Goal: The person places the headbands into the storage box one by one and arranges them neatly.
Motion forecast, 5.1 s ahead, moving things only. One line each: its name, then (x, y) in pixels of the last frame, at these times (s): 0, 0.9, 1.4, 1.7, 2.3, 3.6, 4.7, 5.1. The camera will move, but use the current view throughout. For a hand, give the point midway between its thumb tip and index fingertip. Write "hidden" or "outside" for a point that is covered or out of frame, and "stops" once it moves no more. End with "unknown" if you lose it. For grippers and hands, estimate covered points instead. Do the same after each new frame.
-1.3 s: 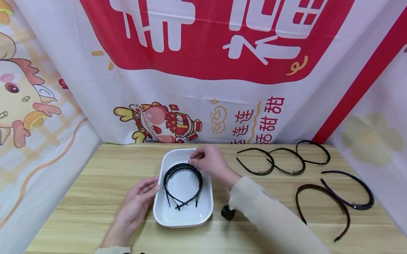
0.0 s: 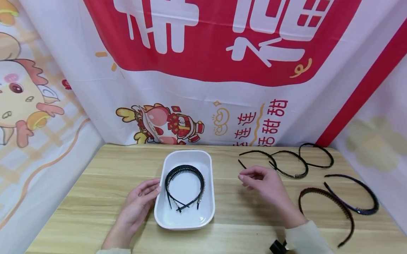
brown toothed headband: (328, 211) (328, 211) (328, 211) (328, 211) (328, 211) (321, 207) (316, 205) (316, 205)
right hand: (238, 175) (304, 186) (334, 193) (339, 197) (342, 209) (332, 207) (329, 205) (328, 205)

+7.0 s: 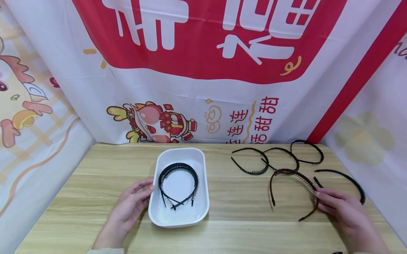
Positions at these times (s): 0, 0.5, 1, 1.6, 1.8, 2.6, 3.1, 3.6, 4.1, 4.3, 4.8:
brown toothed headband: (294, 190) (289, 188) (286, 187) (283, 187) (283, 187) (274, 188) (267, 183) (255, 182) (243, 180) (236, 179) (218, 175)
right hand: (313, 192) (306, 191) (303, 190) (299, 190) (299, 190) (291, 188) (283, 182) (272, 179) (259, 176) (253, 175) (236, 172)

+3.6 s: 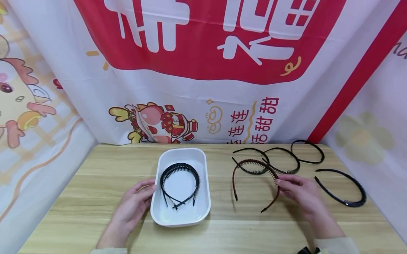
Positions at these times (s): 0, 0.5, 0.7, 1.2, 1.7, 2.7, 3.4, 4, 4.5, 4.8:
brown toothed headband: (256, 181) (244, 179) (237, 178) (219, 175) (207, 174) (184, 177) (180, 177) stops
right hand: (273, 178) (260, 175) (254, 174) (236, 172) (225, 169) (199, 164) (194, 162) stops

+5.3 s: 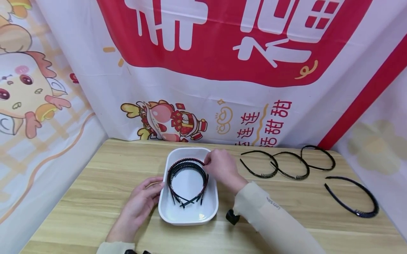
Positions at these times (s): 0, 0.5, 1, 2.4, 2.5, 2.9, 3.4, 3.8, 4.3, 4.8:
right hand: (202, 167) (202, 167) (202, 167) (202, 166) (201, 166) (200, 164) (205, 162) (217, 164) (238, 168) (258, 168)

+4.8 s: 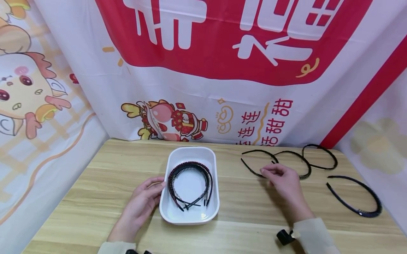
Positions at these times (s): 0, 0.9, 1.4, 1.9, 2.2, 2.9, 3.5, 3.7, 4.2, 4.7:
right hand: (259, 168) (294, 170) (299, 172) (300, 172) (303, 173) (305, 176) (308, 177) (306, 176) (303, 175) (302, 174)

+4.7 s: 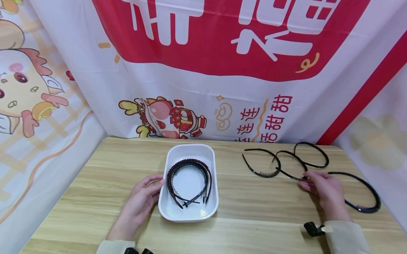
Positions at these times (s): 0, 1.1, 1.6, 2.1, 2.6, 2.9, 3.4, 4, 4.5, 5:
thin black toothed headband: (291, 165) (289, 163) (284, 166) (283, 170) stops
thin black wavy headband: (312, 155) (312, 155) (312, 155) (312, 155) (300, 150) (298, 150) (293, 139) (242, 145) (209, 158) (193, 167)
right hand: (302, 171) (299, 170) (295, 171) (301, 165) (306, 162) (310, 162) (304, 149) (258, 144) (224, 152) (208, 157)

